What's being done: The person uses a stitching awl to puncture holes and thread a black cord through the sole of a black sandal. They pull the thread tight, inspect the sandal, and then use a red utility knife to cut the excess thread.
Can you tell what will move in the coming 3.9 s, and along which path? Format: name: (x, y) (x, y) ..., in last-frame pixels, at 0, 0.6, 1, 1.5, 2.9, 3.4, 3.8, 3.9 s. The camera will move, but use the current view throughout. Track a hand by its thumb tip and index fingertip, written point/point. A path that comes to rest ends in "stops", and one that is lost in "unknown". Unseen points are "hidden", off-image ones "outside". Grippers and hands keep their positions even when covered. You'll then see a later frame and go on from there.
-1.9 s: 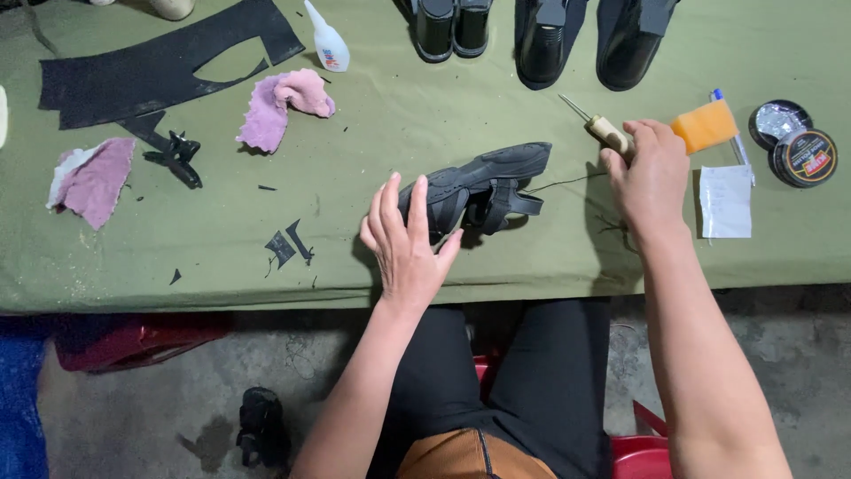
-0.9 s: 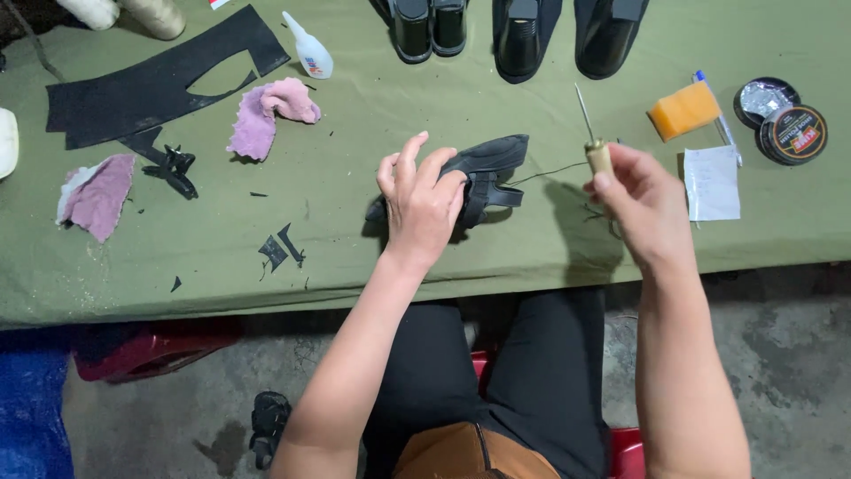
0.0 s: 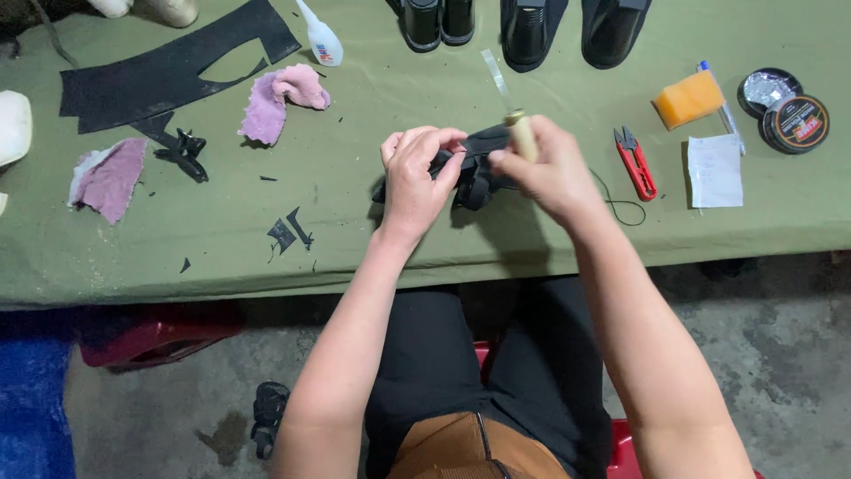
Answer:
wooden-handled stitching awl: (520, 129) (574, 182) (631, 237) (793, 395) (790, 192) (845, 125) (674, 134) (657, 128)
black thread: (614, 204) (657, 176) (646, 234) (602, 370) (417, 247) stops
left hand: (462, 154)/(465, 139) (439, 151)/(457, 143) (462, 172)/(473, 152) (543, 273)/(570, 256) (427, 212)/(434, 190) (416, 200)/(413, 172) stops
right hand: (491, 157)/(509, 148) (805, 176)/(809, 203) (833, 315)/outside (684, 415)/(688, 394) (767, 211)/(783, 193) (831, 139)/(844, 136) (662, 175)/(662, 146) (637, 173)/(634, 143)

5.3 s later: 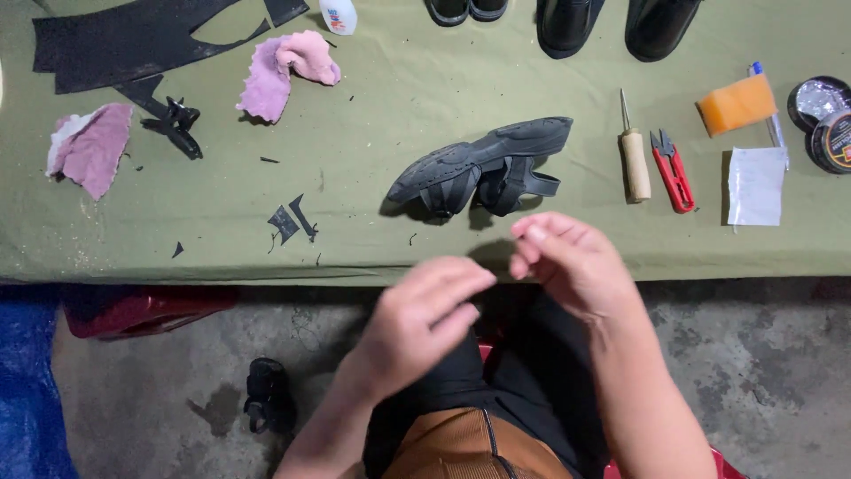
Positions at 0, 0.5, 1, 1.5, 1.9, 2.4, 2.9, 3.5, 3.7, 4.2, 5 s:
black sandal: (479, 164) (490, 162) (479, 173) (479, 184) (479, 182) (478, 181) (481, 179) (488, 157) (488, 149) (485, 143) (485, 157)
black thread: (508, 273) (595, 138) (590, 216) (623, 220) (596, 211) (559, 225) (605, 265) stops
left hand: (473, 299)/(488, 277) (447, 188)/(441, 148) (423, 175)/(431, 152) (420, 188)/(431, 166) (423, 191)/(427, 163) (404, 197)/(397, 151) (387, 197)/(386, 154) (397, 167)/(394, 126) (400, 152)/(395, 118) (386, 117)/(396, 108) (394, 131)/(400, 147)
right hand: (528, 235)/(515, 235) (613, 133)/(612, 148) (593, 132)/(597, 140) (661, 133)/(663, 146) (630, 156)/(629, 167) (559, 185)/(581, 158) (544, 195)/(571, 157) (554, 164)/(571, 143) (561, 155)/(572, 145) (584, 127)/(581, 178) (572, 147)/(579, 200)

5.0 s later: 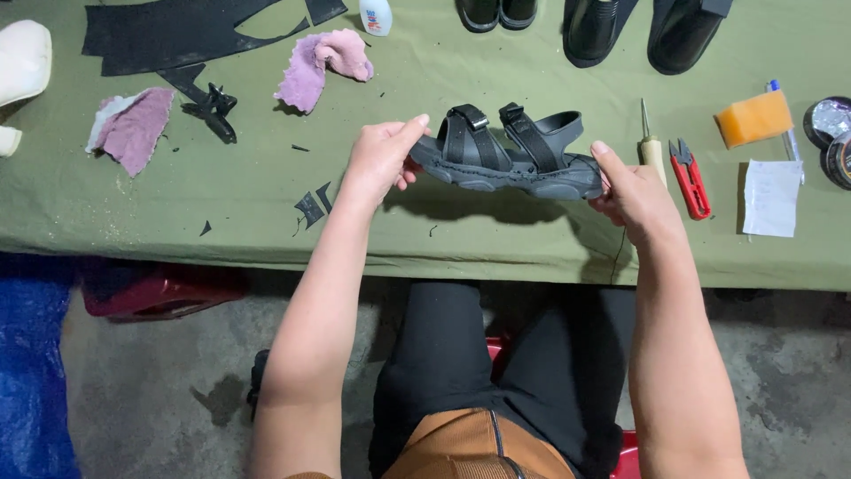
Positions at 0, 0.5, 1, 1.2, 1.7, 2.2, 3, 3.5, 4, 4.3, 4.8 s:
black sandal: (505, 156) (509, 156) (506, 159) (504, 160) (515, 147) (509, 145) (501, 144) (486, 147) (494, 138) stops
red thread snips: (689, 181) (689, 181) (689, 181) (689, 181) (689, 181) (689, 181) (689, 181) (681, 166) (710, 164) (675, 216) (629, 187)
black thread: (620, 250) (620, 250) (620, 250) (620, 250) (616, 230) (616, 224) (593, 217) stops
left hand: (425, 120)/(428, 137) (436, 139)/(433, 138) (436, 164)/(437, 160) (437, 165)/(439, 159) (445, 162)/(439, 135) (434, 165)/(432, 144) (432, 167)/(422, 138) (422, 159)/(411, 134) (493, 165)/(506, 155) (556, 159)/(564, 164) (550, 169)/(548, 175)
right hand: (592, 146)/(597, 198) (596, 147)/(603, 190) (617, 143)/(622, 137) (581, 170)/(592, 142) (625, 149)/(619, 151) (618, 152)/(614, 153) (626, 170)/(646, 157) (681, 174)/(695, 160) (704, 173)/(706, 174) (681, 194)/(674, 183) (606, 200)/(615, 165)

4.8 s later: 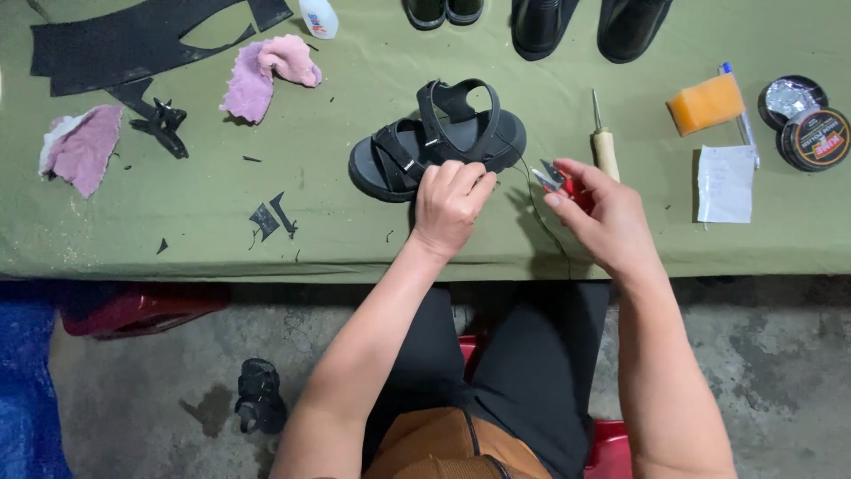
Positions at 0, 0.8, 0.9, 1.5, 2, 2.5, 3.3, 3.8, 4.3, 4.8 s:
black sandal: (436, 144) (436, 144) (436, 144) (436, 144) (436, 144) (436, 144) (422, 144) (430, 140) (426, 119) (426, 129)
red thread snips: (565, 188) (510, 164) (508, 164) (507, 165) (509, 160) (619, 128) (614, 149) stops
left hand: (490, 172)/(489, 178) (486, 176)/(492, 178) (488, 176)/(494, 178) (487, 180)/(495, 180) (489, 182)/(495, 182) (324, 225)/(332, 239) (361, 192)/(347, 144) (366, 180)/(357, 139) (356, 137)/(348, 115) (356, 139)/(351, 117)
right hand: (550, 200)/(557, 163) (522, 172)/(515, 157) (522, 173)/(514, 158) (518, 172)/(512, 157) (521, 170)/(516, 155) (613, 138)/(627, 116) (500, 160)/(509, 103) (499, 132)/(515, 101) (497, 100)/(518, 93) (503, 117)/(514, 117)

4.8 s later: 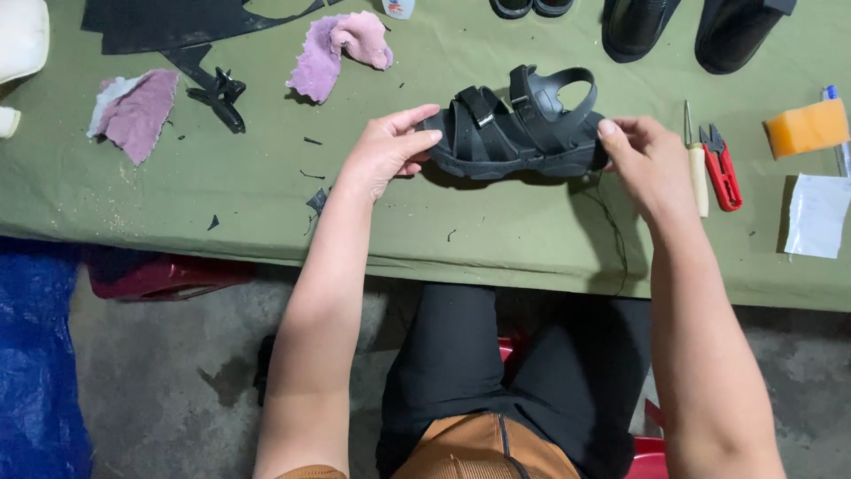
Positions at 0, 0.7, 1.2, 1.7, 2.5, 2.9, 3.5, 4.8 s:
black sandal: (513, 130) (525, 151) (522, 145) (520, 145) (514, 174) (515, 181) (521, 177) (544, 175)
wooden-handled stitching awl: (695, 166) (695, 166) (695, 166) (695, 166) (695, 166) (695, 166) (695, 166) (716, 162)
left hand: (440, 135)/(431, 109) (440, 131)/(438, 73) (456, 104)/(451, 66) (445, 106)/(444, 82) (443, 202)/(434, 157) (474, 194)/(465, 154) (473, 193)/(468, 153) (526, 175)/(537, 153)
right hand: (602, 126)/(609, 125) (590, 207)/(623, 170) (590, 199)/(607, 173) (604, 175)/(605, 167) (593, 176)/(611, 131) (592, 188)/(615, 149) (595, 182)/(619, 137) (695, 188)/(720, 156)

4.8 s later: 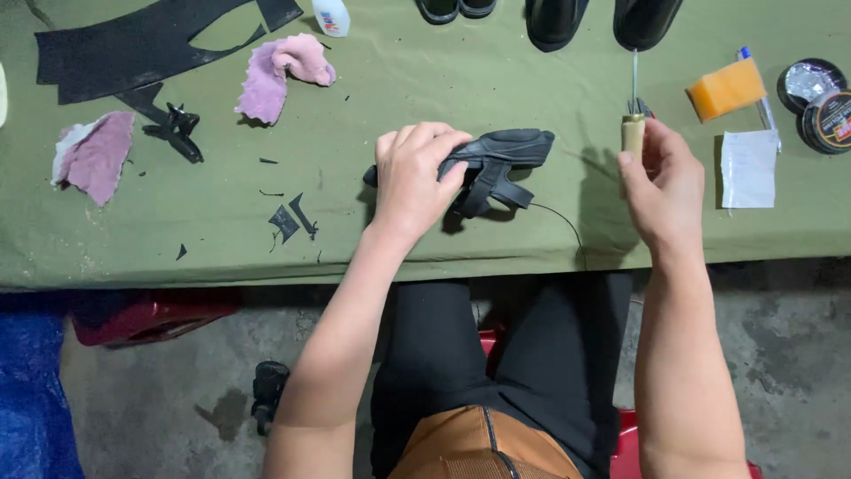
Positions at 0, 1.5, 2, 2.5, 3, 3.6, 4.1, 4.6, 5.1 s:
black sandal: (479, 165) (465, 176) (472, 160) (466, 162) (463, 175) (465, 172) (463, 168) stops
wooden-handled stitching awl: (633, 133) (550, 170) (552, 142) (629, 136) (547, 204) (465, 239) stops
black thread: (569, 225) (550, 244) (551, 230) (561, 198) stops
left hand: (462, 167)/(466, 145) (450, 167)/(451, 150) (453, 187)/(454, 146) (450, 186)/(447, 135) (444, 180)/(445, 150) (438, 176)/(447, 153) stops
right hand: (620, 159)/(637, 127) (517, 181)/(542, 144) (525, 153)/(547, 115) (601, 141)/(615, 123) (550, 214)/(529, 198) (467, 243)/(449, 236) (470, 233)/(452, 230) (473, 230)/(445, 232) (474, 225)/(445, 223)

